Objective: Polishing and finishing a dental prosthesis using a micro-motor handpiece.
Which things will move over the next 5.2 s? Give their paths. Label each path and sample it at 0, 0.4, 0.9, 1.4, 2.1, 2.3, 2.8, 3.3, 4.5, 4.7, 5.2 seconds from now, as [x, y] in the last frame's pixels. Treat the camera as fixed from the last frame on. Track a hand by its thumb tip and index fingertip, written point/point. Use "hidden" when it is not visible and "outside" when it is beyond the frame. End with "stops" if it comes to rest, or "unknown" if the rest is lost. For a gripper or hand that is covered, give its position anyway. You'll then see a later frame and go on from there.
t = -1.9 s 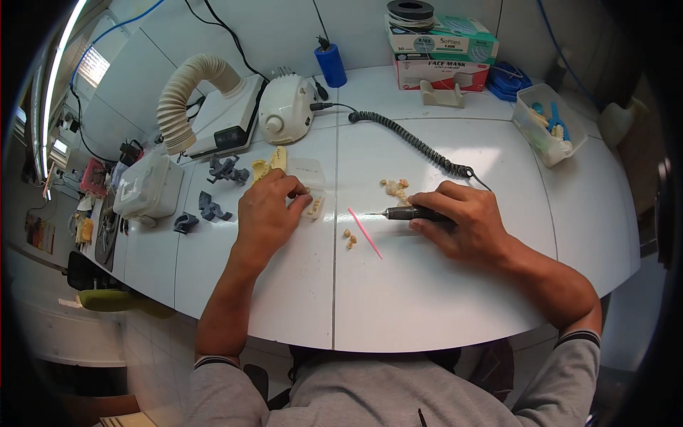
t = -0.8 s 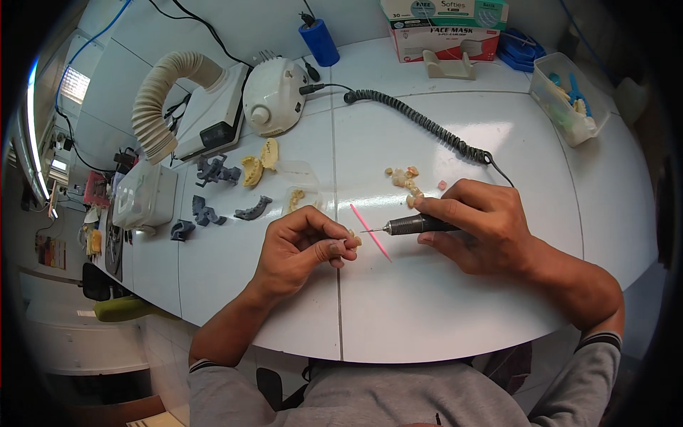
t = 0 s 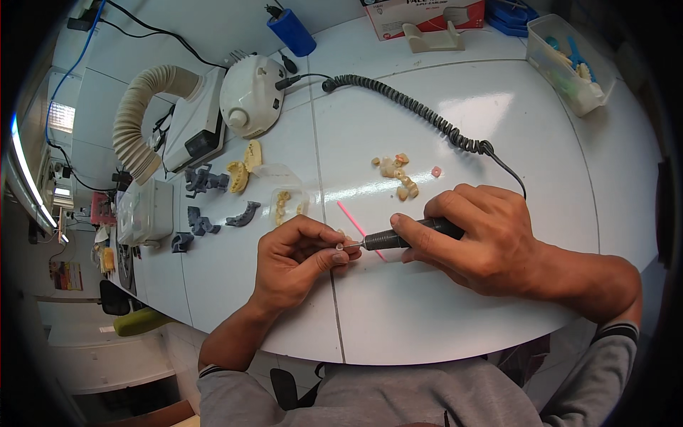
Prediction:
black corded micro-motor handpiece: [416, 233] [423, 232] [422, 233] [422, 237] [422, 233] [421, 235] [423, 237] [422, 236] [421, 246] stops
small tooth-colored dental crown: [340, 247] [350, 249] [348, 250] [349, 250] [348, 250] [350, 253] [351, 255] stops
left hand: [339, 252]/[337, 238] [342, 254]/[344, 242] [346, 256]/[343, 243] [348, 258]/[341, 250] [347, 260]/[341, 251] [348, 259]/[343, 251] [347, 260]/[345, 252] [345, 261]/[342, 253] [349, 264]/[349, 255] stops
right hand: [415, 249]/[406, 223] [421, 248]/[410, 225] [422, 246]/[414, 226] [431, 244]/[420, 229] [430, 243]/[416, 226] [430, 245]/[416, 228] [432, 244]/[420, 227] [432, 244]/[419, 229] [438, 251]/[415, 237] stops

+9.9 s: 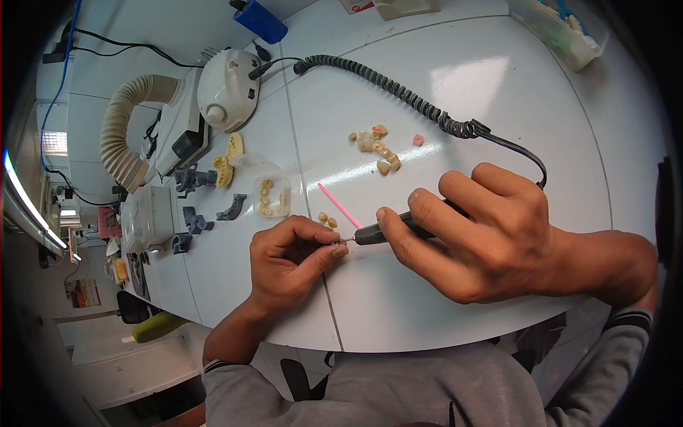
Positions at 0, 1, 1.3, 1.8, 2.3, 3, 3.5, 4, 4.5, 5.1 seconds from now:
right hand: [434, 228]/[401, 212] [429, 230]/[400, 212] [429, 231]/[402, 215] [431, 233]/[404, 216] [422, 216]/[399, 202] [421, 218]/[399, 208] [428, 225]/[396, 213] [425, 225]/[399, 215] [424, 224]/[402, 213] [422, 220]/[399, 209]

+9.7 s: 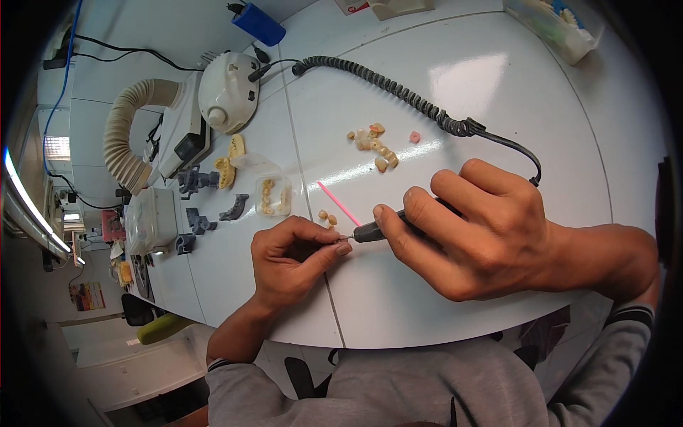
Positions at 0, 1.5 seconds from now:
black corded micro-motor handpiece: [402, 220] [422, 188]
small tooth-colored dental crown: [343, 240] [309, 222]
left hand: [340, 249]/[331, 241] [309, 232]/[304, 219]
right hand: [424, 223]/[398, 207] [431, 198]/[409, 162]

